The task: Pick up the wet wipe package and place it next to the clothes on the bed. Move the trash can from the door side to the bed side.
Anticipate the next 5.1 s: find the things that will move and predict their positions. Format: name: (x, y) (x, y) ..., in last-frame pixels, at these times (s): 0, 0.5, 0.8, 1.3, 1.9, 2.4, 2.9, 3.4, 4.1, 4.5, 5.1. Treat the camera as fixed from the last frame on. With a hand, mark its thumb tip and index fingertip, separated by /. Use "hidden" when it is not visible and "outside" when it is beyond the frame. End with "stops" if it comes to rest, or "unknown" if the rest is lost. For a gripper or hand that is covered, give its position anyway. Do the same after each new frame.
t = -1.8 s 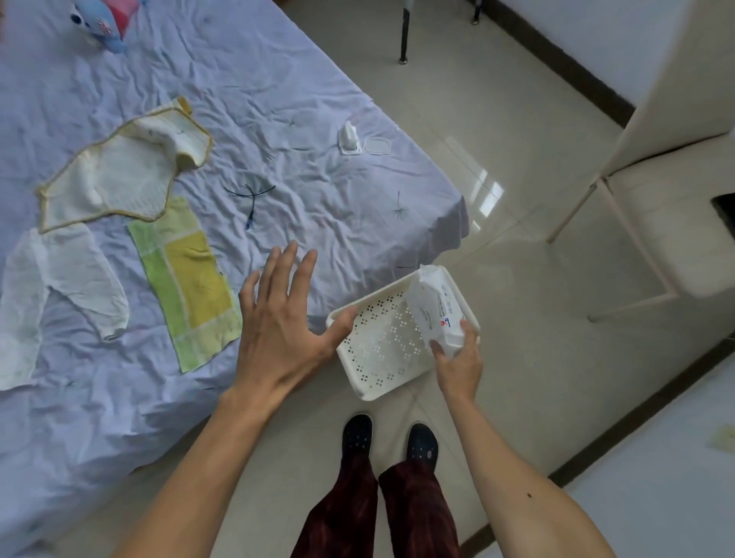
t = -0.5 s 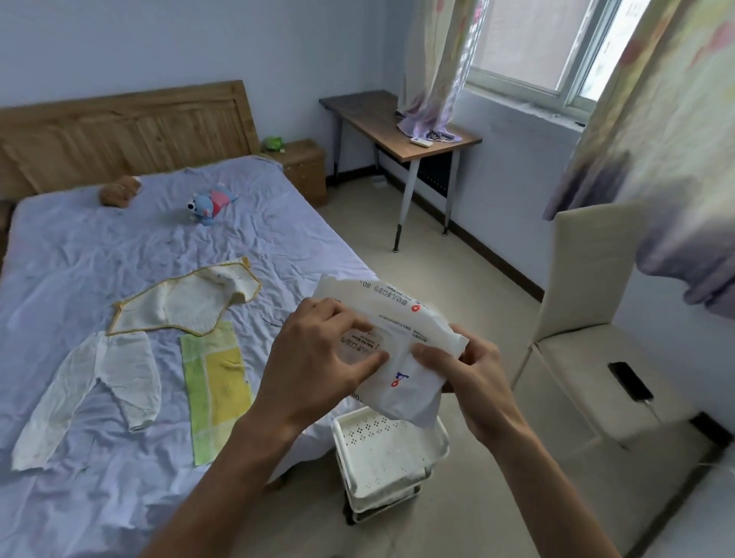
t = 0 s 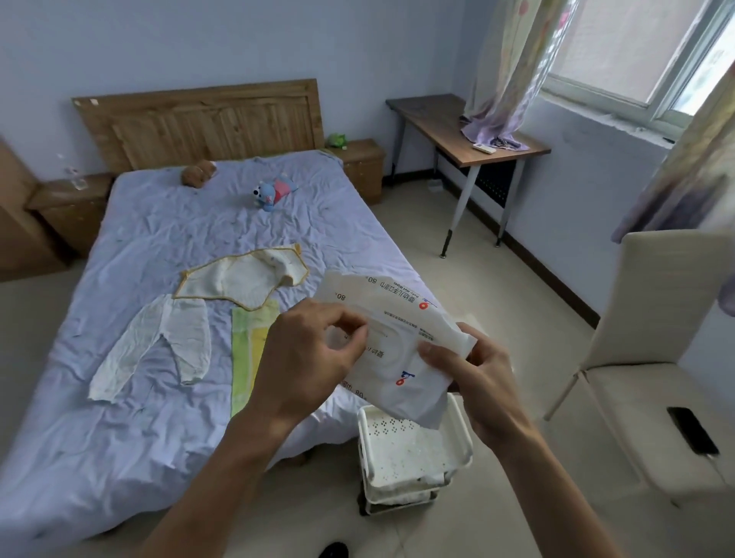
white wet wipe package: (389, 346) (294, 319) (219, 281) (209, 260) (291, 249) (309, 294) (311, 307) (310, 300) (310, 300) hidden hidden
left hand: (363, 332)/(367, 330) (242, 300)/(258, 294) (188, 272)/(188, 257) (185, 259)/(182, 243) (276, 252)/(274, 247) (298, 293)/(295, 290) (299, 308)/(298, 306) (272, 275)/(270, 269) outside outside unknown
right hand: (425, 351)/(423, 334) (337, 317)/(337, 303) (262, 280)/(266, 268) (238, 257)/(246, 253) (307, 240)/(315, 237) (322, 292)/(323, 286) (323, 304)/(324, 300) (310, 266)/(319, 250) outside outside outside

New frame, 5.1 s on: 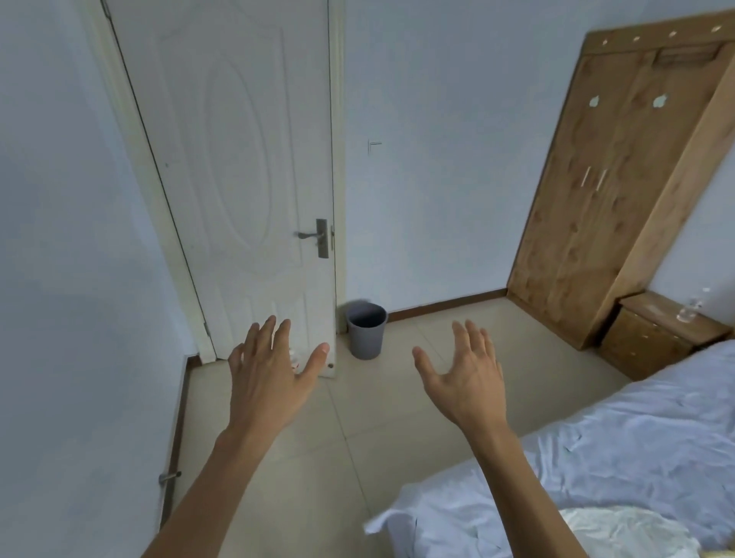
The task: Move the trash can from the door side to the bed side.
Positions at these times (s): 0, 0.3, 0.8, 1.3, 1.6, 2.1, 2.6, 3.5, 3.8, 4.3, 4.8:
gray plastic trash can: (366, 330) (366, 330) (366, 330) (366, 330) (366, 330) (366, 330) (366, 330) (366, 330) (381, 306) (428, 232) (470, 214)
left hand: (320, 346)/(285, 318) (327, 293)/(297, 276) (319, 257)/(299, 244) (333, 240)/(321, 230) (354, 236)/(343, 229) (372, 240)/(362, 237) (370, 268)/(361, 267) (355, 324)/(350, 317) (369, 296)/(364, 286) (407, 221)/(409, 210) (449, 192)/(460, 182)
right hand: (418, 347)/(460, 320) (403, 297)/(435, 280) (366, 255)/(394, 246) (368, 243)/(391, 237) (385, 239)/(405, 234) (394, 239)/(407, 236) (387, 272)/(397, 266) (381, 321)/(381, 311) (397, 299)/(399, 288) (438, 223)/(450, 211) (467, 201)/(495, 195)

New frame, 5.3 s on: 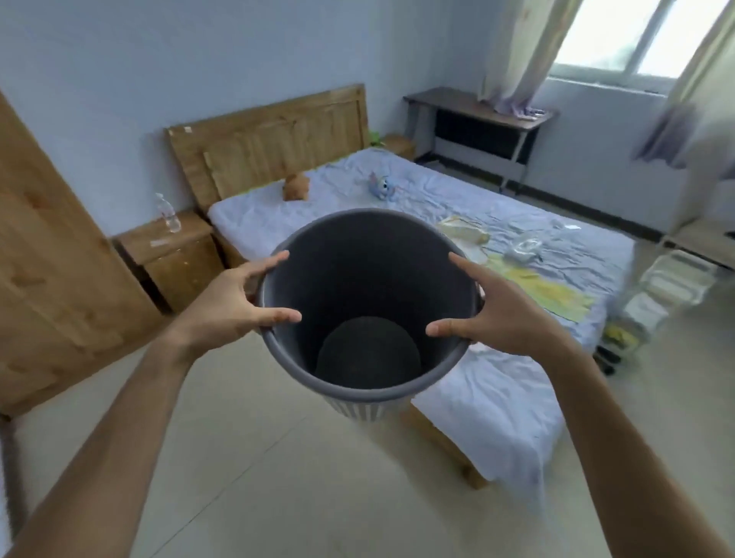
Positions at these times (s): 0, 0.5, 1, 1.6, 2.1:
gray plastic trash can: (370, 311) outside outside (732, 385) (629, 452)
left hand: (303, 320)/(293, 250) (695, 356)/(681, 284) outside (720, 382)/(685, 340) (633, 464)/(595, 429)
right hand: (427, 329)/(446, 251) outside outside outside (684, 454)/(656, 411)

